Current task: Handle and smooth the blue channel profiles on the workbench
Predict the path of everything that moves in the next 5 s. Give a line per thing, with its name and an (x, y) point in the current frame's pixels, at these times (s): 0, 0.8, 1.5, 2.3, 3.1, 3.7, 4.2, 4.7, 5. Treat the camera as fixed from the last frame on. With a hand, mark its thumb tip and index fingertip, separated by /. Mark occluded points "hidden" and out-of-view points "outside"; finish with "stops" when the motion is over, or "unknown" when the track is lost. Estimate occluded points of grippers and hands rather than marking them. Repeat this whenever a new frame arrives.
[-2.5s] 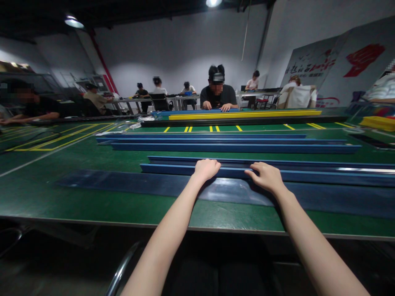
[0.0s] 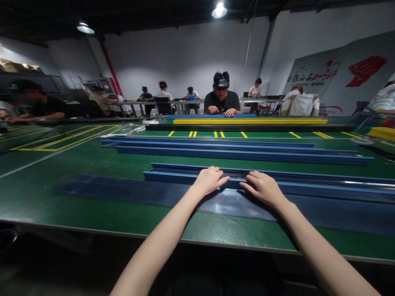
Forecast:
long blue U-channel profile: (253, 181) (249, 180) (256, 174) (241, 170) (237, 170) (231, 171) (229, 172) (242, 170) (249, 172)
left hand: (229, 178)/(221, 179) (204, 184)/(196, 180) (214, 178)/(206, 173) (189, 175)/(184, 172) (175, 174)/(172, 170) (170, 175)/(167, 172) (169, 175)/(164, 173) (194, 169)/(188, 172) (215, 162)/(214, 163)
right hand: (241, 184)/(247, 186) (212, 182)/(216, 184) (225, 173)/(228, 178) (202, 172)/(205, 175) (201, 173)/(204, 176) (189, 171)/(194, 175) (178, 171)/(185, 174) (203, 168)/(209, 173) (231, 163)/(233, 168)

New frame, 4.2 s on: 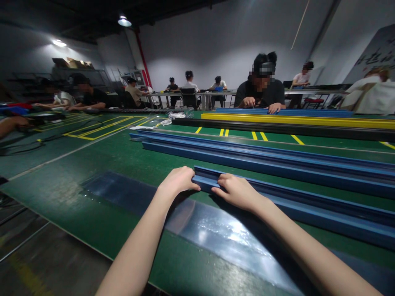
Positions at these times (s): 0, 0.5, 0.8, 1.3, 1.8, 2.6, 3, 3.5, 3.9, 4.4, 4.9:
long blue U-channel profile: (296, 208) (327, 213) (340, 217) (340, 215) (333, 213) (309, 201) (293, 200) (287, 196) (287, 189) (288, 179) (285, 176)
left hand: (198, 188)/(192, 184) (235, 190)/(224, 189) (268, 184)/(264, 184) (290, 190)/(280, 189) (275, 182)/(267, 185) (236, 170)/(230, 173) (276, 183)/(268, 184) (249, 173)/(245, 176) (240, 168)/(238, 170) (240, 163)/(239, 162) (238, 159)/(235, 159)
right hand: (213, 188)/(219, 191) (251, 192)/(255, 197) (298, 193)/(297, 198) (314, 195)/(314, 200) (323, 196)/(322, 199) (340, 195)/(339, 202) (300, 188)/(300, 195) (305, 191)/(301, 190) (314, 189)/(311, 184) (306, 179)/(302, 168) (300, 174)/(299, 168)

